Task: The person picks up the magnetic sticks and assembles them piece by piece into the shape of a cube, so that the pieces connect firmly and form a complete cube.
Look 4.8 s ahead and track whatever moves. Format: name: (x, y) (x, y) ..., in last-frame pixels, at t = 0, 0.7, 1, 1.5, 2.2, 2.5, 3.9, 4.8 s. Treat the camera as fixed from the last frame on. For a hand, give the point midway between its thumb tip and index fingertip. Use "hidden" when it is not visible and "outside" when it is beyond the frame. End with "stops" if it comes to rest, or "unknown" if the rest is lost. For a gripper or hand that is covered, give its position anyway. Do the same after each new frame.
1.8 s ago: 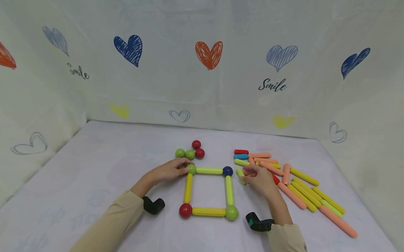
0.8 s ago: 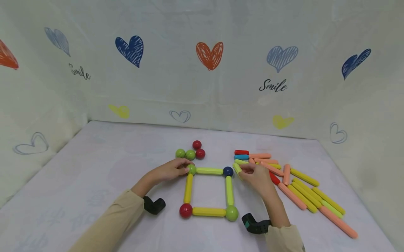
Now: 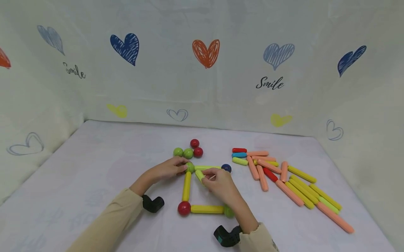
long salmon magnetic stick: (270, 167) (270, 167) (270, 167) (270, 167) (270, 167) (270, 167) (255, 161) (211, 192)
right hand: (201, 178) (195, 176) (194, 174) (218, 167) (267, 159) (270, 162) (253, 161) (206, 192)

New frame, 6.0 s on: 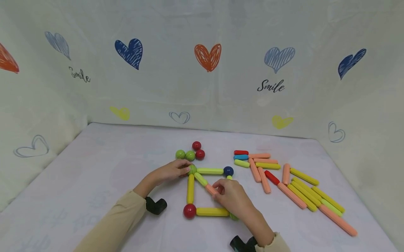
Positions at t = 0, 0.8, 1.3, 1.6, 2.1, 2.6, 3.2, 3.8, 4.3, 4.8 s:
long salmon magnetic stick: (264, 181) (264, 181) (264, 181) (264, 180) (264, 179) (233, 176) (197, 194) (191, 197) stops
left hand: (189, 170) (189, 169) (189, 169) (189, 170) (189, 170) (189, 169) (190, 170) (190, 169) (186, 161) (178, 150)
right hand: (210, 196) (236, 179) (263, 177) (262, 180) (263, 178) (232, 178) (192, 197) (184, 204) stops

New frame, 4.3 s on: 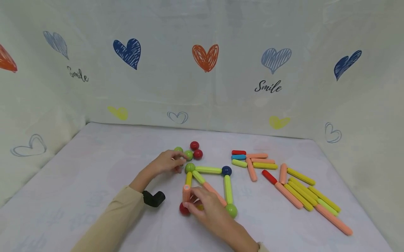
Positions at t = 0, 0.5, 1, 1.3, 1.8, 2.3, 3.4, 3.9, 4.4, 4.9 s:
green magnetic ball: (179, 150) (178, 151) (177, 151) (178, 149) (178, 163) (185, 179) (184, 182) stops
left hand: (184, 161) (176, 149) (176, 151) (176, 149) (175, 164) (182, 180) (181, 185) stops
right hand: (181, 204) (180, 204) (181, 204) (180, 203) (180, 203) (180, 205) (203, 187) (252, 164) (269, 169) (254, 178)

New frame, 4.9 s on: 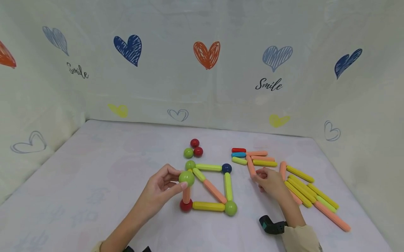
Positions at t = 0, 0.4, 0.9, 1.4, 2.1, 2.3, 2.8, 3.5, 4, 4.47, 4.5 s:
long salmon magnetic stick: (251, 167) (252, 167) (254, 168) (235, 166) (212, 184) (213, 180) stops
long salmon magnetic stick: (296, 200) (296, 200) (296, 200) (296, 200) (296, 200) (296, 200) (296, 200) (281, 186) stops
left hand: (182, 182) (183, 180) (187, 177) (186, 177) (187, 177) (187, 177) (198, 182) stops
right hand: (254, 176) (254, 177) (257, 176) (244, 175) (226, 189) (225, 184) (234, 182) (279, 187) stops

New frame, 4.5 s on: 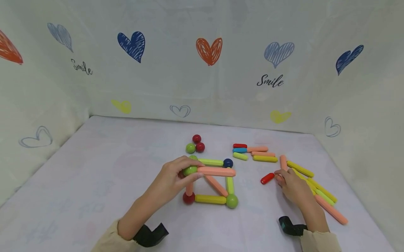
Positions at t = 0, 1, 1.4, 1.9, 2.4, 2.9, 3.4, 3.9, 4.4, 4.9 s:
long salmon magnetic stick: (281, 181) (242, 182) (234, 188) stops
red magnetic ball: (200, 147) (200, 147) (200, 147) (200, 147) (200, 147) (200, 147) (200, 147) (200, 146) (205, 144) (229, 152)
right hand: (277, 180) (242, 180) (231, 188) (233, 189) (238, 169) (219, 149) (201, 145) (198, 147) (203, 147) (229, 154)

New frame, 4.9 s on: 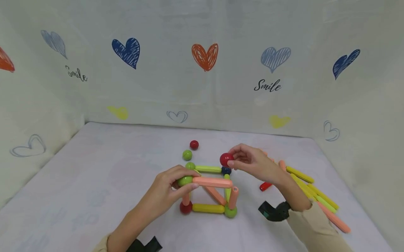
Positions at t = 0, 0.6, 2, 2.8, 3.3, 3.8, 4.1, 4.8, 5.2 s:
red magnetic ball: (227, 160) (238, 182) (235, 180) stops
short red magnetic stick: (265, 186) (265, 186) (265, 186) (265, 186) (266, 187) (260, 178) (256, 172) (199, 196) (198, 194)
left hand: (197, 185) (196, 184) (196, 184) (190, 175) (190, 175) (191, 176) (191, 177) (191, 177) (192, 182)
right hand: (227, 161) (240, 183) (235, 200) (239, 200) (266, 189) (262, 183) (255, 178) (201, 200) (198, 197)

